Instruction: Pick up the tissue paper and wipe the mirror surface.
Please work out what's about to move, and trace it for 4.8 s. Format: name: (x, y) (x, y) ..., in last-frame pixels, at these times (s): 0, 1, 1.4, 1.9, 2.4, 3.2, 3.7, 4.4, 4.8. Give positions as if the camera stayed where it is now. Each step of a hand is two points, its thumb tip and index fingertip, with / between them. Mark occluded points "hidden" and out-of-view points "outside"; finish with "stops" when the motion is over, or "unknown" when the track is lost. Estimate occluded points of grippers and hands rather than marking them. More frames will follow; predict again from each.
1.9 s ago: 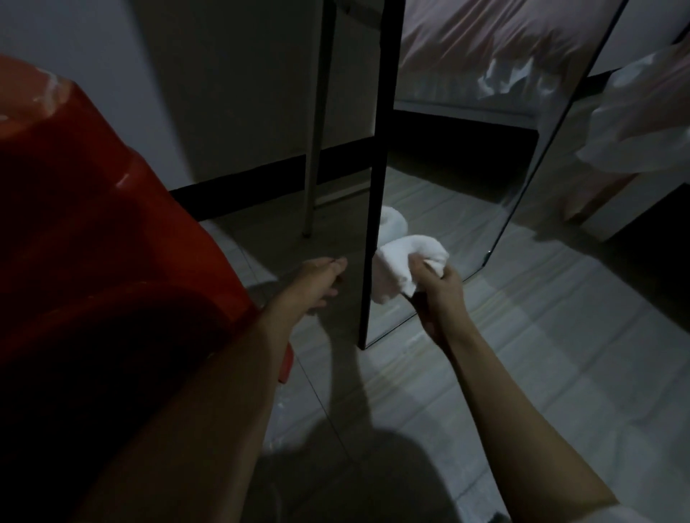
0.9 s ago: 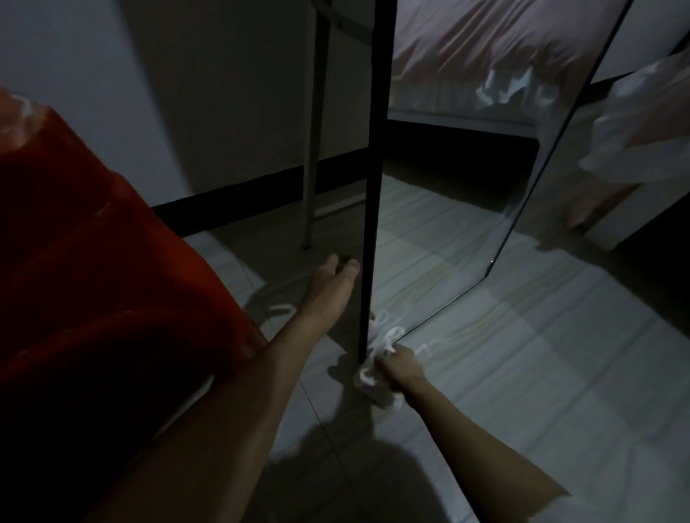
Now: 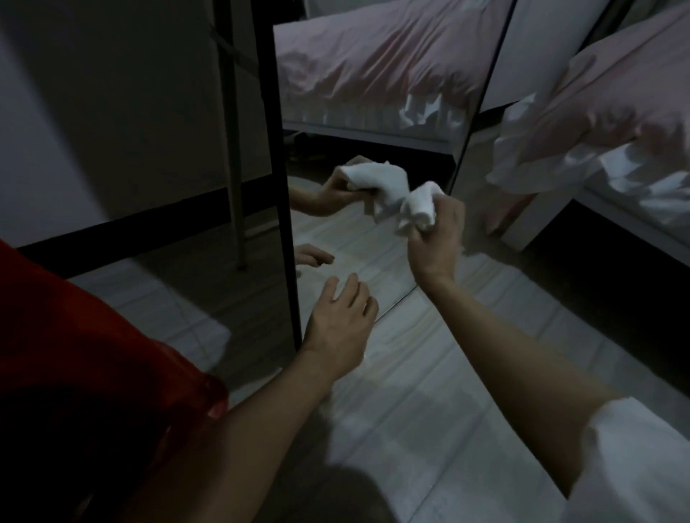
white tissue paper: (420, 208) (362, 350) (358, 262) (319, 251) (306, 320) (389, 312) (445, 305) (464, 269) (460, 236)
left hand: (362, 327)/(368, 287) (339, 353)/(335, 327) (303, 375)/(309, 355) (302, 373)/(313, 345) (310, 380)/(323, 357) (340, 374)/(349, 356) (380, 351)/(386, 333) (434, 305)/(437, 286) (431, 296)/(433, 284)
right hand: (418, 222)/(427, 203) (364, 346)/(358, 345) (356, 264)/(356, 254) (318, 262)/(319, 242) (303, 328)/(301, 314) (400, 308)/(392, 309) (455, 303)/(450, 301) (474, 260)/(474, 263) (458, 238)/(465, 232)

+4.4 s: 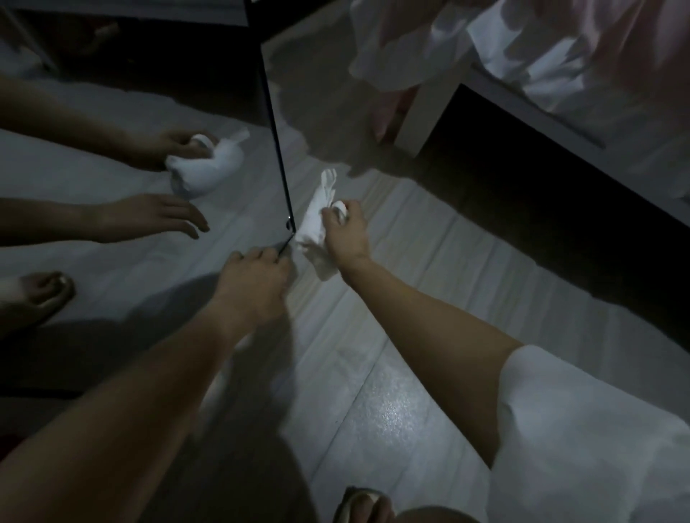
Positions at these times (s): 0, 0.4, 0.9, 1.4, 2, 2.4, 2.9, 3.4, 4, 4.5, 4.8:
white tissue paper: (319, 223) (302, 182) (269, 182) (274, 170) (281, 169) (286, 196) (268, 115) (264, 92) (259, 92) (260, 179) (231, 118)
left hand: (283, 283)/(289, 252) (288, 263)/(292, 242) (275, 293)/(277, 277) (274, 288)/(276, 277) (273, 300)/(277, 290) (272, 301)/(275, 291) (276, 302)/(280, 290) (279, 302)/(285, 291) (279, 298)/(287, 284) (277, 298)/(283, 283) (270, 296)/(276, 283)
right hand: (326, 210)/(332, 210) (296, 186)/(311, 172) (269, 197)/(271, 178) (250, 176)/(271, 162) (277, 177)/(296, 157) (273, 192)/(292, 177) (265, 136)/(266, 131) (266, 108)/(272, 92) (263, 75)/(260, 71) (258, 174)/(259, 172) (230, 128)/(228, 113)

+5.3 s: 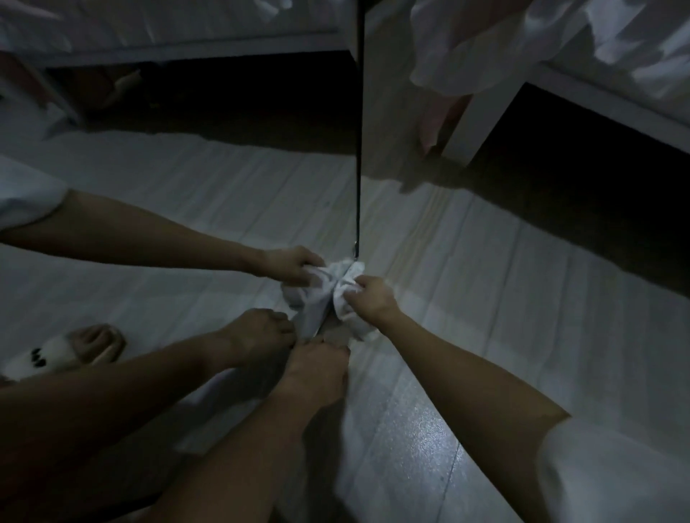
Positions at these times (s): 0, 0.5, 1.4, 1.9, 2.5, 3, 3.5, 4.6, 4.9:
white tissue paper: (349, 297) (342, 306) (340, 321) (327, 340) (313, 340) (365, 271) (361, 303) (339, 434) (370, 395)
left hand: (339, 362)/(338, 353) (343, 361)/(344, 349) (327, 390)/(328, 375) (317, 397)/(319, 380) (300, 353)/(310, 357) (321, 265)/(319, 253) (307, 271)/(310, 267) (300, 472)/(313, 450) (340, 412)/(337, 366)
right hand: (348, 291)/(346, 298) (342, 294)/(345, 285) (342, 300)/(340, 297) (327, 328)/(324, 321) (315, 336)/(311, 336) (365, 282)/(372, 269) (365, 298)/(363, 289) (332, 419)/(317, 421) (382, 367)/(363, 378)

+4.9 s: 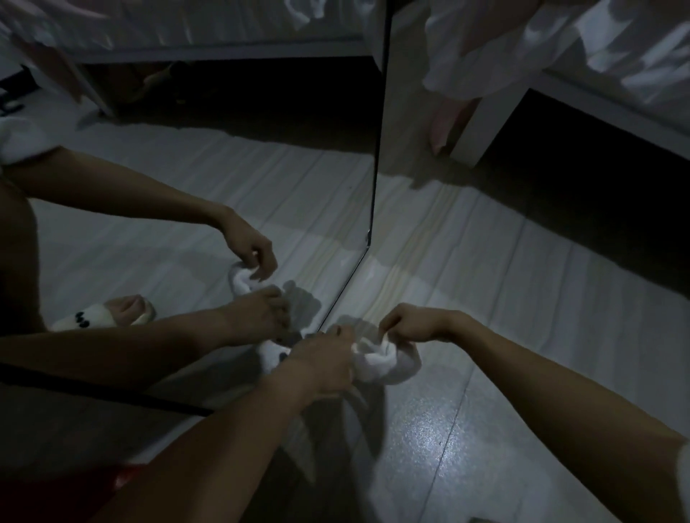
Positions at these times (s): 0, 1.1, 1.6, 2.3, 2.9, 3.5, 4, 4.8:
white tissue paper: (382, 360) (385, 280) (339, 320) (356, 274) (627, 211) hidden hidden hidden
left hand: (354, 372)/(352, 334) (392, 356)/(402, 309) (363, 401)/(359, 385) (325, 351)/(333, 335) (534, 229)/(501, 213) unknown
right hand: (392, 336)/(376, 345) (394, 276)/(391, 257) (346, 319)/(338, 306) (353, 274)/(353, 256) (631, 180)/(617, 184) unknown

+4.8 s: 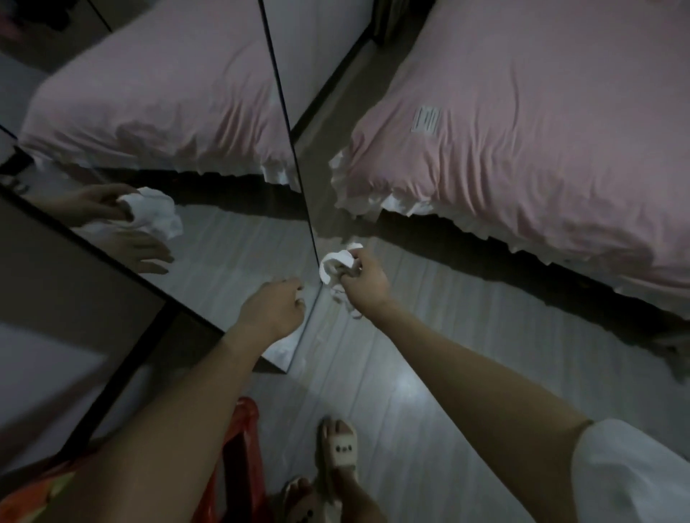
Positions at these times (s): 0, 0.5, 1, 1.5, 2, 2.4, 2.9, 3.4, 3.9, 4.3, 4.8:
white tissue paper: (340, 273) (266, 146) (280, 194) (295, 199) (303, 203) (292, 218) (297, 181) (300, 180) (305, 233) (309, 231) (299, 238)
left hand: (300, 297)/(299, 281) (301, 281)/(300, 269) (295, 291)/(297, 283) (289, 287)/(292, 282) (291, 278)/(295, 270) (279, 276)/(284, 281) (285, 291)/(291, 281) (286, 294)/(293, 279) (299, 304)/(303, 293) (296, 297)/(300, 287) (293, 295)/(298, 285)
right hand: (346, 271)/(343, 255) (270, 176)/(272, 160) (292, 207)/(285, 195) (301, 205)/(299, 194) (310, 202)/(304, 194) (294, 215)/(290, 212) (292, 187)/(290, 177) (300, 178)/(300, 170) (300, 235)/(301, 229) (309, 229)/(312, 225) (301, 239)/(299, 234)

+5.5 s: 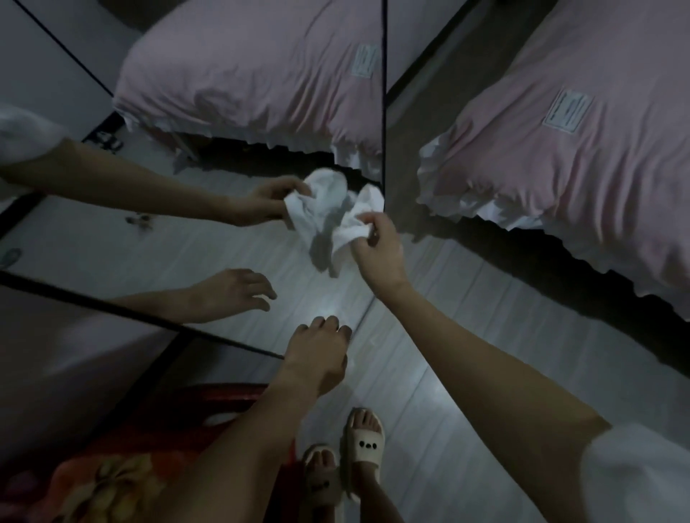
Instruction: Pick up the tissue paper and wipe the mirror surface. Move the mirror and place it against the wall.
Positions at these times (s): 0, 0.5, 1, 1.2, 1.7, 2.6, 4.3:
white tissue paper: (357, 222) (297, 297) (250, 283) (206, 139) (187, 208) outside outside
left hand: (341, 343)/(343, 325) (266, 403)/(271, 387) (189, 385)/(201, 351) (149, 371)/(153, 323) (112, 355)/(92, 283) unknown
right hand: (356, 237)/(353, 221) (299, 302)/(295, 287) (257, 291)/(256, 265) (185, 181)/(194, 129) (180, 192)/(172, 153) outside outside

